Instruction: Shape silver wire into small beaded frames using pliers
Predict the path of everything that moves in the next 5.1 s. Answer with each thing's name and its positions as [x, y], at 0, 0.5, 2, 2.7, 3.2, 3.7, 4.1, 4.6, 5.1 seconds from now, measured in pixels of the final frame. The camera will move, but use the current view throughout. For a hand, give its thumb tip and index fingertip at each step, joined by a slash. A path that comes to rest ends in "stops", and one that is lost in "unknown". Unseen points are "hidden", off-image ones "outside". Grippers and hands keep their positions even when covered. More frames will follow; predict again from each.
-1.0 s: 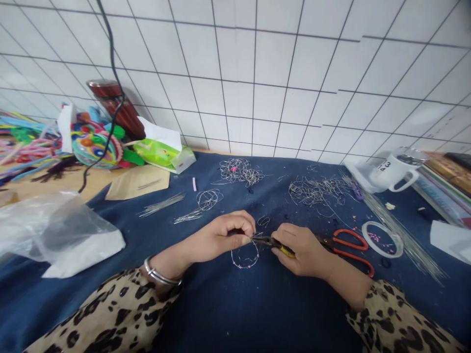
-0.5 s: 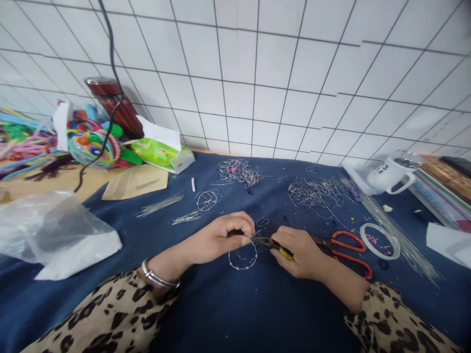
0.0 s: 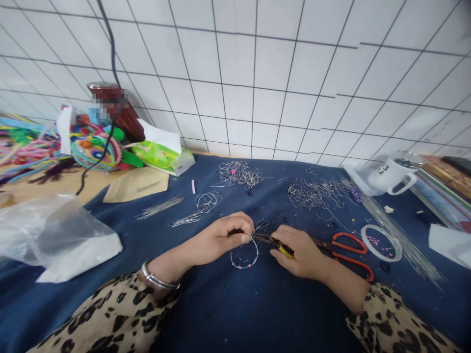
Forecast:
beaded silver wire frame: [244, 252] [244, 249] [245, 244] [247, 239] [250, 240] [252, 239] [252, 241] [251, 243] [255, 246]
yellow-handled pliers: [275, 243] [274, 243] [273, 242] [278, 234] [278, 234] [279, 234] [279, 235] [277, 236] [279, 229]
left hand: [252, 236]/[249, 243] [250, 233]/[249, 240] [248, 230]/[250, 235] [248, 226]/[249, 231] [249, 230]/[250, 233] [251, 236]/[251, 238] [250, 238]/[253, 236] [252, 239]/[252, 237] [255, 239]/[253, 238]
right hand: [275, 253]/[271, 245] [276, 250]/[272, 245] [273, 251]/[268, 242] [277, 244]/[273, 230] [277, 242]/[274, 232] [278, 239]/[275, 227] [277, 241]/[275, 230] [277, 242]/[275, 232] [274, 242]/[271, 231]

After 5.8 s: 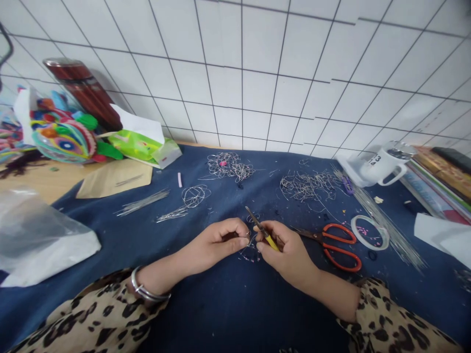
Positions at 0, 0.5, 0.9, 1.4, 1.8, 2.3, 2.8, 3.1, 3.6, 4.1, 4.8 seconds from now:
beaded silver wire frame: [251, 246] [248, 244] [251, 240] [249, 237] [250, 242] [251, 246] [249, 247] [251, 252] [251, 257] [249, 250] [252, 246]
left hand: [247, 240]/[244, 244] [246, 234]/[244, 235] [246, 234]/[242, 237] [245, 230]/[242, 233] [246, 233]/[242, 236] [249, 238]/[245, 240] [246, 237]/[244, 239] [247, 242]/[244, 243] [250, 246]/[248, 245] [247, 240]/[244, 241] [248, 241]/[245, 243]

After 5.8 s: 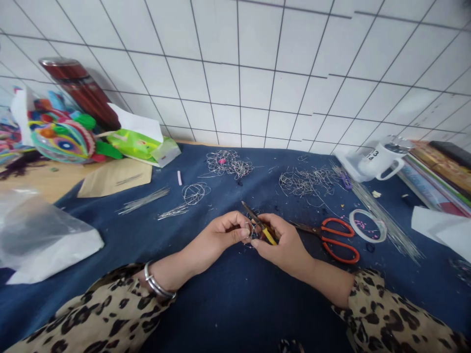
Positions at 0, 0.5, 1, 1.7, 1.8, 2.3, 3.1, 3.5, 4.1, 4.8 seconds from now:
yellow-handled pliers: [263, 229] [263, 228] [263, 227] [268, 222] [267, 226] [272, 239] stops
left hand: [250, 230]/[247, 233] [252, 231]/[249, 234] [250, 228]/[247, 231] [241, 219]/[239, 221] [241, 220]/[240, 222] [244, 217]/[244, 220] [242, 223]/[240, 226] [242, 224]/[243, 225] [242, 223]/[246, 225] [247, 231]/[250, 232]
right hand: [254, 242]/[254, 223] [256, 240]/[254, 222] [259, 236]/[256, 218] [265, 231]/[262, 211] [263, 235]/[260, 215] [263, 235]/[259, 221] [263, 236]/[262, 230] [265, 231]/[261, 227] [262, 234]/[259, 227] [266, 232]/[265, 224]

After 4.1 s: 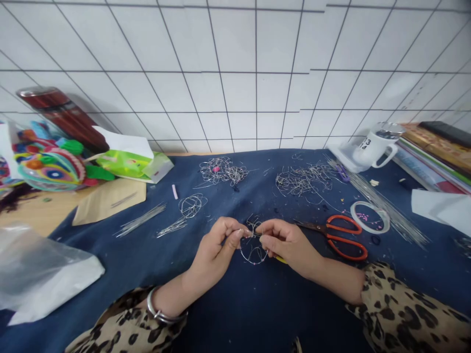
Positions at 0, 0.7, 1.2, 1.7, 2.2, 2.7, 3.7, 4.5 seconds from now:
beaded silver wire frame: [254, 246] [258, 246] [260, 246] [257, 247] [259, 248] [259, 250] [260, 254] [258, 247]
left hand: [241, 231]/[244, 232] [246, 239]/[249, 240] [250, 239]/[249, 240] [249, 238]/[246, 236] [252, 242]/[249, 241] [253, 240]/[249, 239] [254, 241]/[250, 241] [248, 235]/[247, 235]

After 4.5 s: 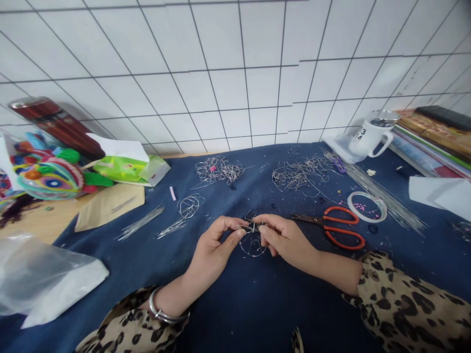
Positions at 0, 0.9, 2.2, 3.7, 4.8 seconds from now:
beaded silver wire frame: [253, 241] [249, 247] [248, 252] [248, 249] [251, 251]
right hand: [262, 230]/[253, 222] [259, 238]/[251, 227] [252, 252]/[252, 237] [260, 237]/[256, 238] [256, 241]/[251, 239]

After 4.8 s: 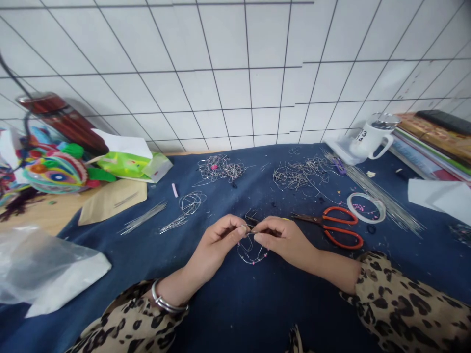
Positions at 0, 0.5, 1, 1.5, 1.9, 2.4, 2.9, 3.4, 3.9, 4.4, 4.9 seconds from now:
beaded silver wire frame: [252, 247] [252, 250] [253, 252] [254, 251] [252, 252] [250, 252] [251, 253] [248, 249] [249, 251] [256, 254] [257, 256]
left hand: [246, 228]/[246, 232] [244, 228]/[244, 226] [247, 234]/[254, 234] [247, 239]/[258, 230] [245, 238]/[254, 232] [241, 237]/[253, 233] [246, 242]/[252, 235] [242, 234]/[250, 236] [244, 233]/[250, 239] [251, 237]/[250, 236] [252, 238]/[250, 236]
right hand: [257, 237]/[252, 236] [256, 241]/[256, 235] [257, 239]/[256, 243] [256, 236]/[257, 244] [253, 237]/[253, 242] [257, 238]/[253, 242] [257, 239]/[255, 243] [259, 239]/[254, 241] [258, 238]/[255, 237] [257, 240]/[255, 243] [259, 240]/[256, 244]

